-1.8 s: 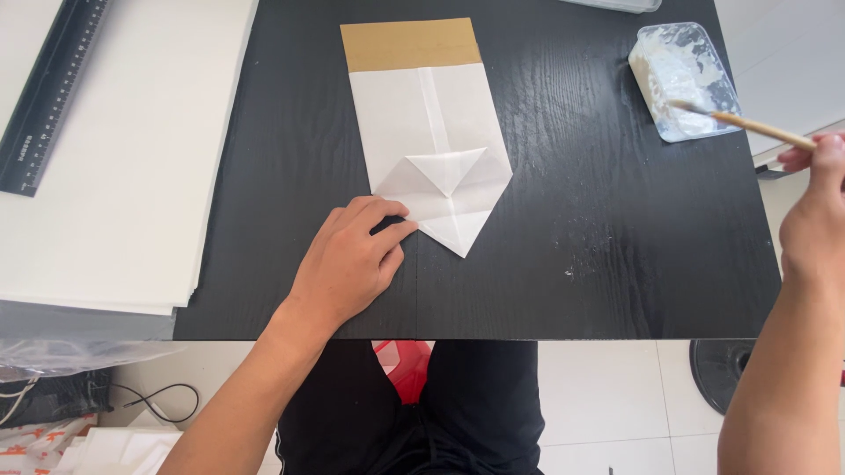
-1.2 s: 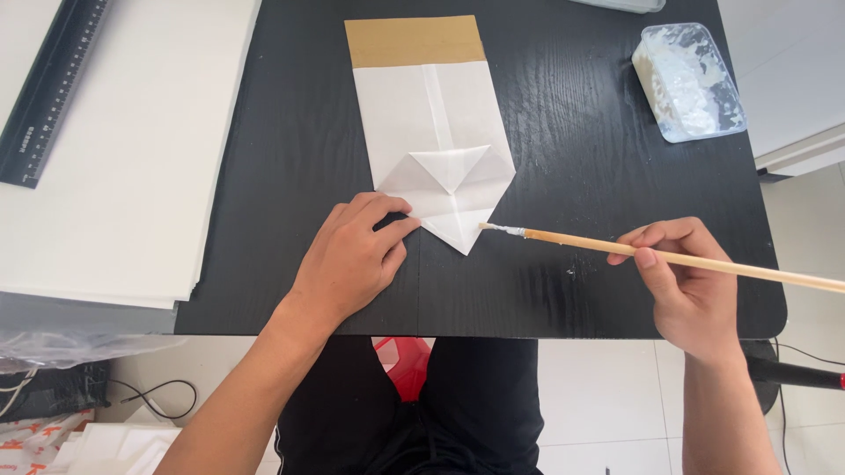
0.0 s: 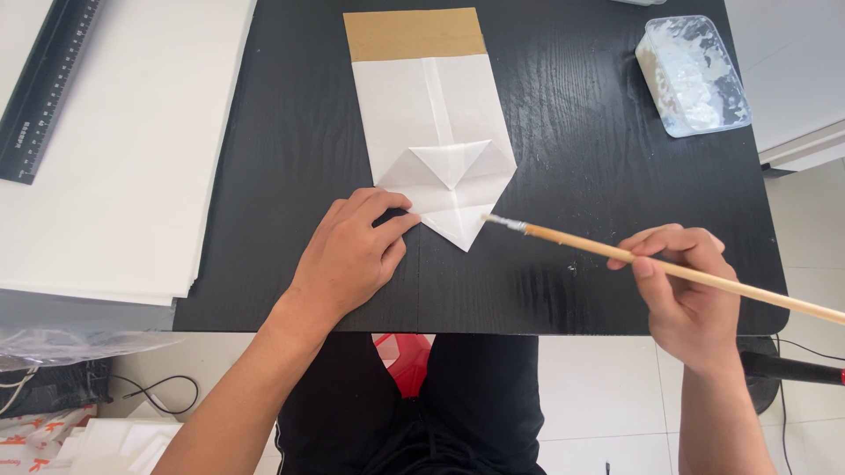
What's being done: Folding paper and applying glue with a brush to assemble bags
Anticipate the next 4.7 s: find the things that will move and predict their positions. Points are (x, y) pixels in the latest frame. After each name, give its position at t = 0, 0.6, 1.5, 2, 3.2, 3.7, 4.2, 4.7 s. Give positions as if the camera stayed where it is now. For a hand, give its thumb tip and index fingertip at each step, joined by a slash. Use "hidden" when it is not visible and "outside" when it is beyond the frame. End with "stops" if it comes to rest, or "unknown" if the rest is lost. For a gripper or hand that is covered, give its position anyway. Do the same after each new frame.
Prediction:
long wooden glue brush: (673, 269) (677, 251) (613, 130) (599, 137) (796, 73) (804, 111) (761, 113) (619, 110)
left hand: (393, 232)/(414, 222) (393, 232)/(413, 222) (375, 223)/(399, 206) (375, 222)/(399, 204) (374, 223)/(401, 204) (377, 222)/(403, 202) (375, 222)/(401, 204) (361, 216)/(388, 196)
right hand: (636, 259)/(639, 255) (673, 245)/(665, 237) (538, 148)/(536, 154) (528, 153)/(526, 160) (840, 79)/(812, 96) (840, 96)/(824, 106) outside/(811, 98) (543, 142)/(541, 138)

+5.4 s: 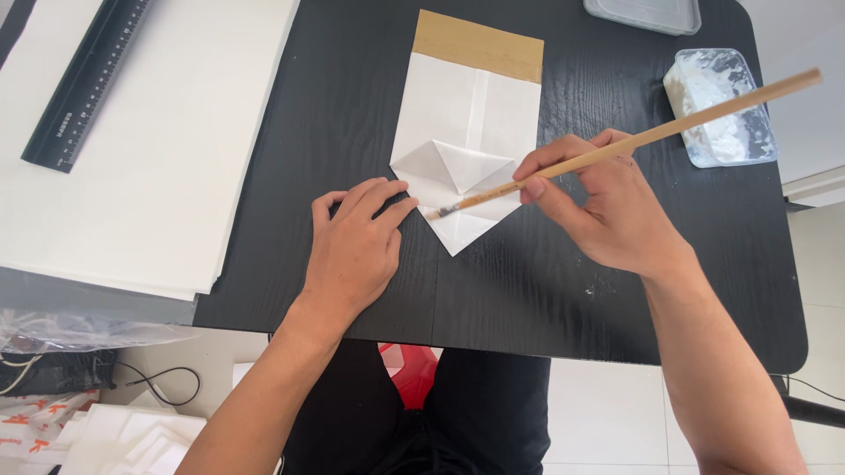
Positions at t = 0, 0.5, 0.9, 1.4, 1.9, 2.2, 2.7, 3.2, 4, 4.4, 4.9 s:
long wooden glue brush: (621, 146) (629, 136) (627, 134) (632, 137) (634, 144) (628, 152) (622, 156) (628, 137) (637, 156) (650, 180) (622, 213)
right hand: (527, 182)/(517, 188) (532, 178)/(525, 179) (529, 178)/(523, 182) (531, 176)/(525, 174) (535, 177)/(529, 177) (529, 193)/(523, 197) (522, 187)/(516, 190) (526, 179)/(525, 185) (534, 189)/(529, 197) (546, 186)/(550, 200) (512, 206)/(509, 209)

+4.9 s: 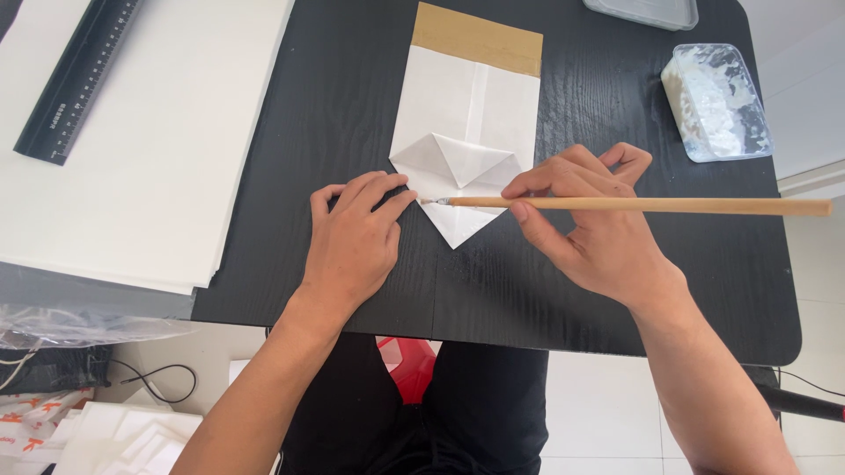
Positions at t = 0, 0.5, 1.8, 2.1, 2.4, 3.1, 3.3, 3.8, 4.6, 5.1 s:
long wooden glue brush: (623, 205) (634, 199) (654, 248) (647, 261) (658, 251) (688, 247) (689, 269) (684, 293) (691, 281) (696, 276)
left hand: (382, 219)/(412, 197) (383, 218)/(411, 197) (384, 219)/(412, 198) (384, 219)/(412, 198) (384, 218)/(412, 197) (386, 221)/(417, 204) (393, 223)/(423, 208) stops
right hand: (513, 198)/(510, 202) (523, 195)/(520, 202) (543, 224)/(534, 236) (528, 237)/(518, 251) (552, 232)/(545, 249) (616, 223)/(619, 232) (613, 237)/(617, 248) (599, 258)/(598, 268) (615, 250)/(616, 260) (616, 242)/(615, 255)

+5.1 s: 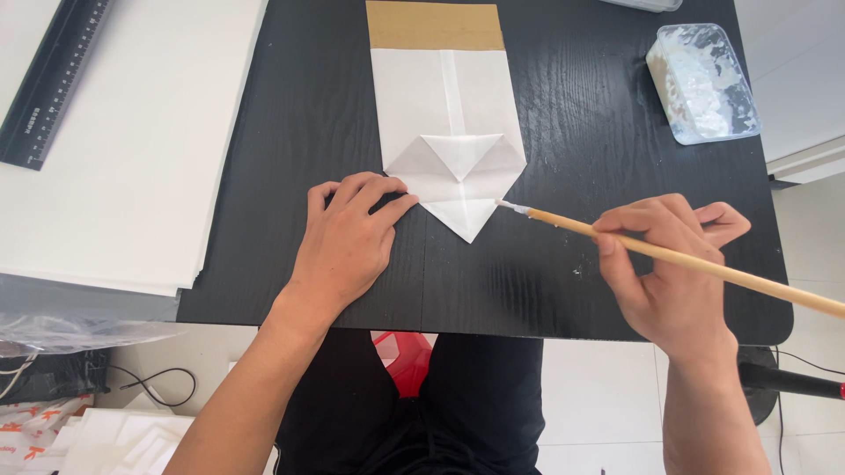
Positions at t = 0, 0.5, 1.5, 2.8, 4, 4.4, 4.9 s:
long wooden glue brush: (680, 259) (684, 263) (704, 256) (678, 279) (673, 288) (673, 298) (837, 134)
right hand: (599, 227)/(600, 240) (585, 230)/(585, 243) (602, 232)/(602, 245) (575, 251)/(572, 264) (572, 253)/(573, 265) (568, 256)/(567, 268) (826, 139)/(824, 126)

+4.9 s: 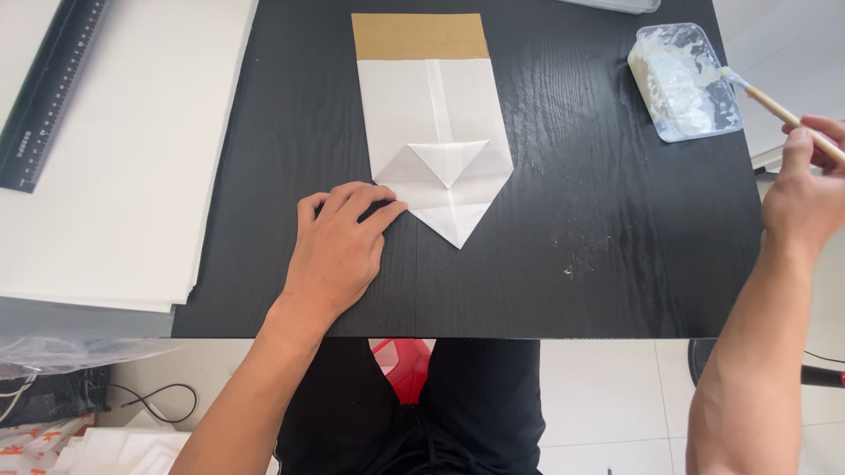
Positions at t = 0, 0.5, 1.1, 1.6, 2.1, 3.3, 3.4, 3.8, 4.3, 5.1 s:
long wooden glue brush: (805, 129) (769, 149) (757, 142) (729, 155) stops
left hand: (365, 226)/(399, 210) (367, 226)/(401, 208) (366, 227)/(400, 210) (364, 226)/(400, 208) (402, 191)/(409, 173) (417, 174)/(419, 133) (417, 174)/(419, 133) (406, 171)/(428, 168) (415, 199)/(441, 220) (395, 166)/(438, 136)
right hand: (803, 132)/(801, 120) (746, 152)/(766, 141) (766, 145)/(758, 132) (724, 213)/(736, 182) (766, 244)/(782, 226) (461, 223)/(468, 227) (463, 220)/(471, 223) (465, 218)/(470, 220) (467, 226)/(476, 232) (454, 169)/(454, 165)

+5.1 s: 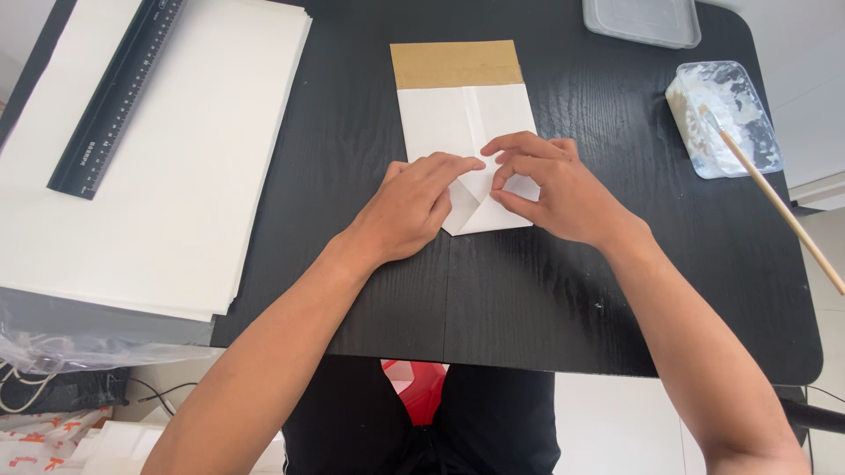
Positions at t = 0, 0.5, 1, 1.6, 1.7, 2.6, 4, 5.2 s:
left hand: (438, 192)/(482, 165) (428, 189)/(481, 158) (437, 189)/(486, 172) (465, 219)/(507, 201) (461, 218)/(508, 197) (451, 205)/(503, 189) (439, 204)/(495, 171) (467, 216)/(494, 192)
right hand: (495, 197)/(496, 194) (494, 192)/(497, 190) (492, 184)/(499, 150) (489, 187)/(499, 152) (490, 188)/(500, 149) (496, 185)/(500, 146) (470, 277)/(494, 221) (491, 266)/(521, 214)

